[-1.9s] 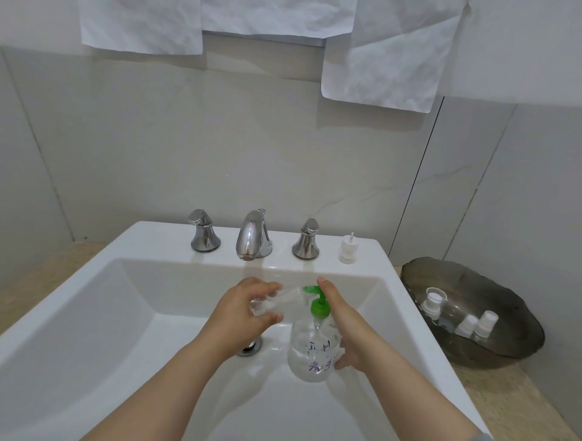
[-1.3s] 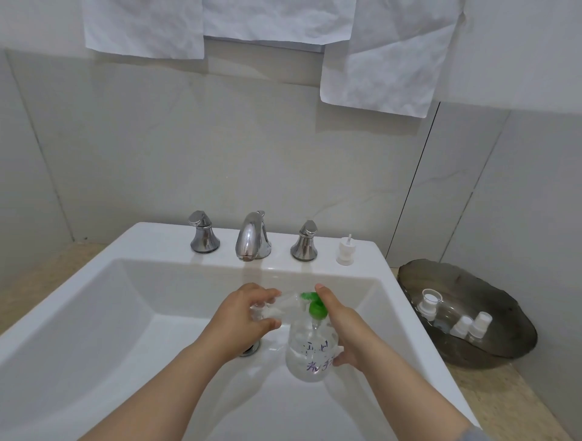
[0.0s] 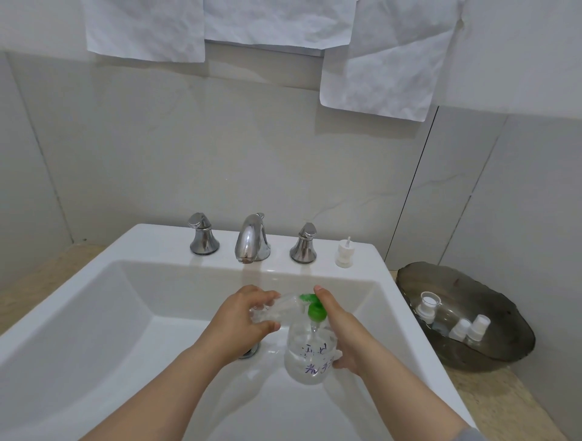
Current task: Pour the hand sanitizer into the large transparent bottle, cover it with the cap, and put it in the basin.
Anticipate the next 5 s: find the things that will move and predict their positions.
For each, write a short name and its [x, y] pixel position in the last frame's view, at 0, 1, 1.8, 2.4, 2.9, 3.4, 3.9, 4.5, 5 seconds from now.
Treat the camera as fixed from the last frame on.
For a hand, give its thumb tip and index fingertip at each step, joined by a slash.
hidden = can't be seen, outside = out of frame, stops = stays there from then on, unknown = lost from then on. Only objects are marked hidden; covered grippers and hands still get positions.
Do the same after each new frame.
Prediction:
right hand: [313, 288]/[311, 310] [318, 284]/[314, 304] [318, 284]/[315, 304] [317, 281]/[317, 301] [317, 287]/[318, 309] [321, 281]/[318, 301] [316, 282]/[308, 305] [319, 287]/[317, 309] [322, 281]/[318, 300]

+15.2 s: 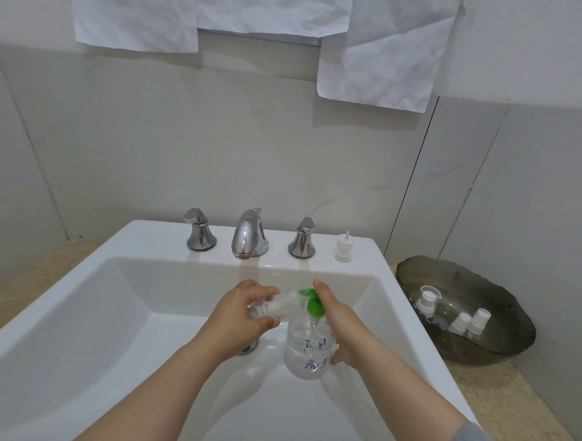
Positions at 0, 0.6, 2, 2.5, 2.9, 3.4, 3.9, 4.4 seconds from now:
right hand: [315, 280]/[312, 303] [321, 279]/[315, 303] [320, 282]/[315, 303] [323, 273]/[315, 292] [311, 271]/[311, 299] [315, 281]/[311, 304] [316, 274]/[313, 299] [319, 272]/[316, 299]

